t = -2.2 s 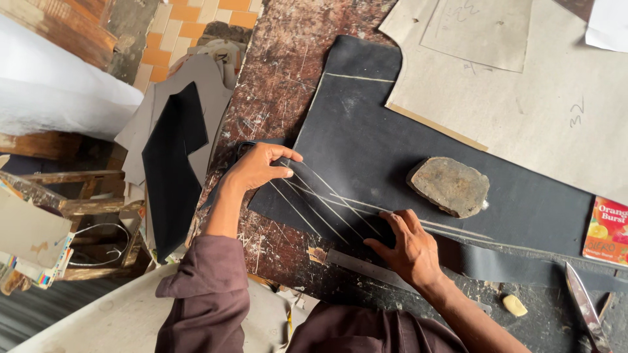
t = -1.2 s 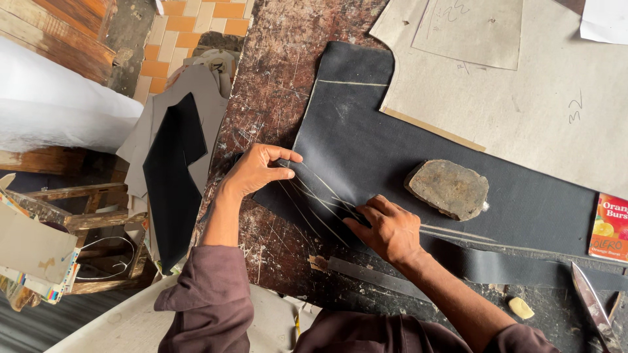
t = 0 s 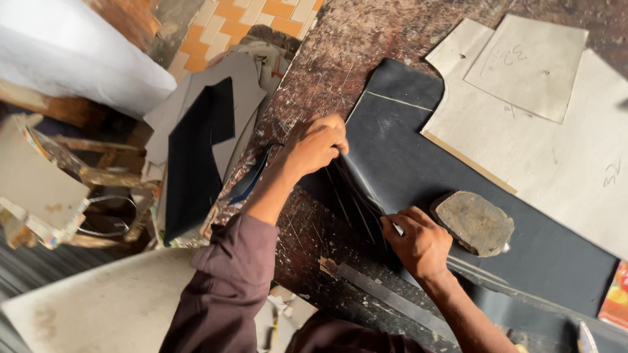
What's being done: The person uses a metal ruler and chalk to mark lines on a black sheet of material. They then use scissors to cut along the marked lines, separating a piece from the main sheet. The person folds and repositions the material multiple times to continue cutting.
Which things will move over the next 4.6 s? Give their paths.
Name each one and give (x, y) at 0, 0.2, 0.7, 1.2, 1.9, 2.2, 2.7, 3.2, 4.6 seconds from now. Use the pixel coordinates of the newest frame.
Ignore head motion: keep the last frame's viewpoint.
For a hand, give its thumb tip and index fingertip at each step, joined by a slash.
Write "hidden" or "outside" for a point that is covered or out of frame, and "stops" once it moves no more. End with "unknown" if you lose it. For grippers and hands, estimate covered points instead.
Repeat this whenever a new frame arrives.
black sheet with chalk lines: (417, 181) (424, 172) (436, 172) (421, 177) (421, 178) (420, 174) (416, 175) (420, 172) (423, 183)
red-handled scissors: (588, 340) (588, 340) (588, 340) (588, 340) (588, 340) (588, 340) (588, 340) (588, 340) (574, 327)
left hand: (335, 154)/(342, 153) (354, 136)/(363, 139) (355, 130)/(360, 134) (332, 155)/(323, 156) (356, 164)/(355, 149) (360, 176)/(349, 150) (393, 217)/(383, 171) (396, 223)/(384, 171) (406, 236)/(376, 196)
right hand: (385, 218)/(391, 218) (404, 208)/(411, 208) (421, 205)/(422, 199) (395, 226)/(387, 218) (386, 227)/(381, 220) (388, 236)/(380, 222) (428, 285)/(422, 262) (461, 316)/(465, 290) (592, 334)/(622, 350)

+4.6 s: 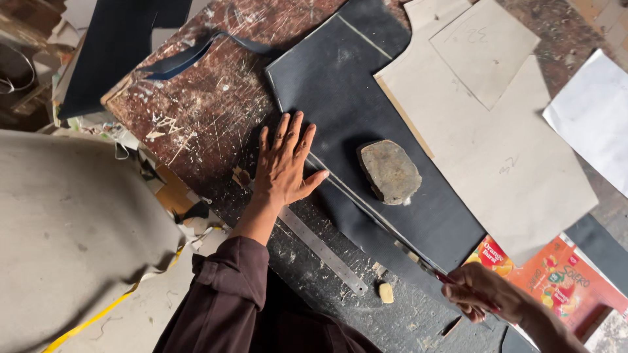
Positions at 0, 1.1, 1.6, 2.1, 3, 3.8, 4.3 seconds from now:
red-handled scissors: (432, 271) (413, 254) (408, 224) (397, 221) (370, 204) (353, 191) (343, 182)
left hand: (326, 171)/(311, 123) (325, 172)/(311, 125) (325, 171)/(311, 125) (320, 169)/(310, 125) (299, 167)/(301, 119) (298, 126)/(302, 110) (296, 128)/(300, 117)
right hand: (443, 286)/(459, 304) (421, 282)/(433, 294) (403, 251)/(413, 271) (387, 253)/(402, 264) (371, 243)/(386, 251) (353, 228)/(371, 239) (351, 229)/(367, 234)

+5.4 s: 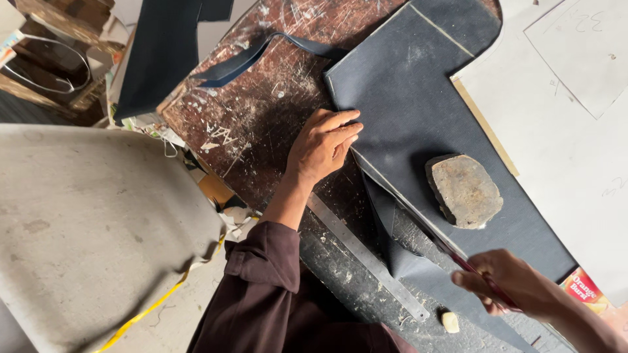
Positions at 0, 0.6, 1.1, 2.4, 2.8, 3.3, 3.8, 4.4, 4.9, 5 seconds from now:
black sheet with chalk lines: (422, 132) (424, 133) (425, 133) (423, 135) (422, 132) (431, 134) (439, 127) (442, 139) (446, 144) (451, 147)
red-handled scissors: (451, 253) (436, 242) (436, 240) (415, 225) (403, 219) (399, 209) (368, 244) outside (519, 352) outside
long tapered black strip: (437, 284) (437, 284) (437, 284) (437, 284) (437, 284) (437, 284) (436, 274) (407, 269) stops
left hand: (355, 138)/(360, 126) (363, 156)/(361, 127) (364, 155)/(361, 127) (355, 140)/(360, 127) (355, 131)/(362, 124) (356, 111)/(364, 104) (356, 123)/(360, 118) (321, 71)/(328, 54) (332, 96)/(354, 48) (336, 99)/(370, 67)
right hand: (458, 274)/(475, 291) (453, 258)/(462, 279) (439, 265)/(455, 276) (417, 253)/(433, 263) (399, 244)/(418, 253) (395, 232)/(419, 244) (366, 273)/(389, 265) (452, 331)/(458, 345) (474, 349)/outside (471, 351)/outside

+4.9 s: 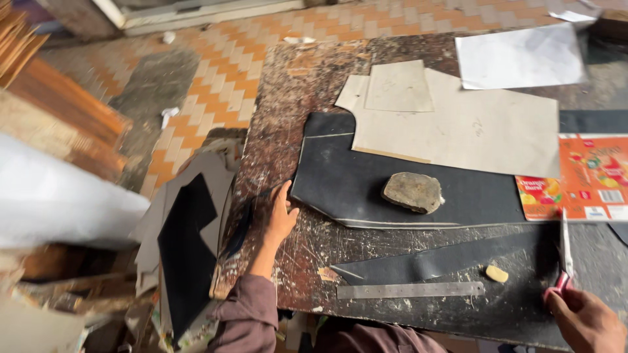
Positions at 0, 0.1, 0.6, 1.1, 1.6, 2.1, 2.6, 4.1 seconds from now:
black sheet with chalk lines: (378, 181) (380, 180) (380, 180) (387, 175) (389, 186) (394, 185) (393, 186) (394, 181)
rounded gray stone: (412, 192) (412, 192) (412, 192) (412, 192) (416, 191) (419, 189) (462, 186) (607, 237)
left hand: (301, 206)/(293, 177) (304, 206)/(306, 179) (314, 189)/(318, 186) (349, 137)/(354, 131) (357, 142)/(362, 138) (358, 143)/(362, 138) (358, 144)/(361, 140) (346, 133)/(347, 130)
right hand: (543, 289)/(560, 292) (536, 290)/(557, 291) (350, 219)/(359, 203) (382, 166)/(392, 170) (398, 172)/(406, 167) (423, 212)/(420, 176) (461, 211)/(486, 172) (450, 227)/(456, 210)

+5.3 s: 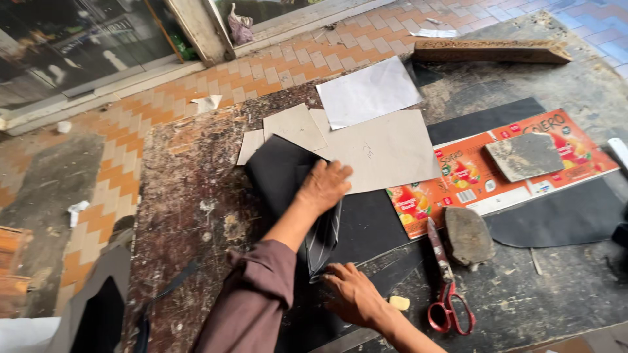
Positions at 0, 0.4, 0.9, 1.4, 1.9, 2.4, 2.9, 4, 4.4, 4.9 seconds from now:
black sheet with chalk lines: (329, 216) (330, 202) (328, 204) (329, 210) (325, 210) (326, 209) (328, 211) (334, 208) stops
red-handled scissors: (446, 277) (446, 277) (446, 277) (446, 277) (446, 277) (446, 277) (448, 281) (315, 307) (309, 302) (312, 295)
left hand: (343, 184)/(343, 186) (360, 199)/(377, 187) (351, 247)/(348, 221) (326, 225)/(326, 217) (355, 239)/(351, 218) (380, 255)/(358, 227) (348, 230)/(363, 211) (349, 236)/(382, 207) stops
right hand: (331, 304)/(325, 276) (392, 212)/(380, 204) (365, 216)/(367, 202) (364, 220)/(367, 202) (366, 218)/(366, 202) (372, 217)/(373, 199) (446, 317)/(462, 299) (311, 324)/(299, 344) (305, 314)/(292, 330) (304, 305)/(296, 326)

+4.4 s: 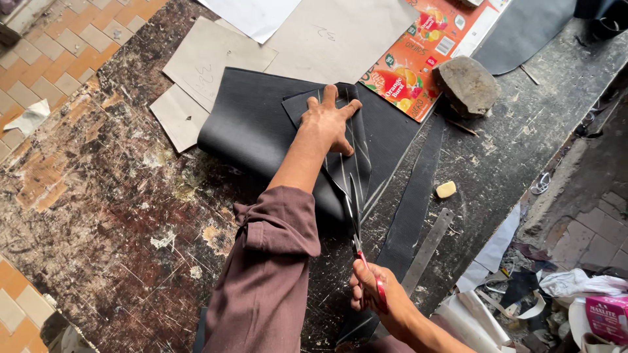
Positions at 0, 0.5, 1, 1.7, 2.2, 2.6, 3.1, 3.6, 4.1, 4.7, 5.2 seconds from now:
black sheet with chalk lines: (309, 137) (309, 137) (306, 139) (308, 140) (307, 139) (308, 138) (308, 137) (309, 135) (305, 137) (297, 130) (303, 126)
red-handled scissors: (357, 245) (354, 237) (353, 214) (351, 203) (346, 197) (341, 174) (339, 150) (336, 140) (362, 124) (553, 119) (594, 30)
left hand: (347, 157)/(360, 104) (347, 158)/(360, 104) (332, 135)/(361, 105) (322, 134)/(357, 96) (321, 128)/(334, 69) (318, 128)/(324, 64) (319, 125)/(324, 62) (321, 127)/(323, 62) (326, 126)/(318, 59) (318, 128)/(315, 108) (343, 128)/(315, 122)
right hand: (358, 259)/(354, 282) (351, 252)/(355, 275) (352, 226)/(352, 254) (348, 210)/(351, 240) (341, 199)/(346, 225) (341, 177)/(342, 203) (339, 157)/(345, 186) (336, 148)/(346, 175) (366, 147)/(375, 170) (529, 145)/(519, 153) (529, 93)/(536, 73)

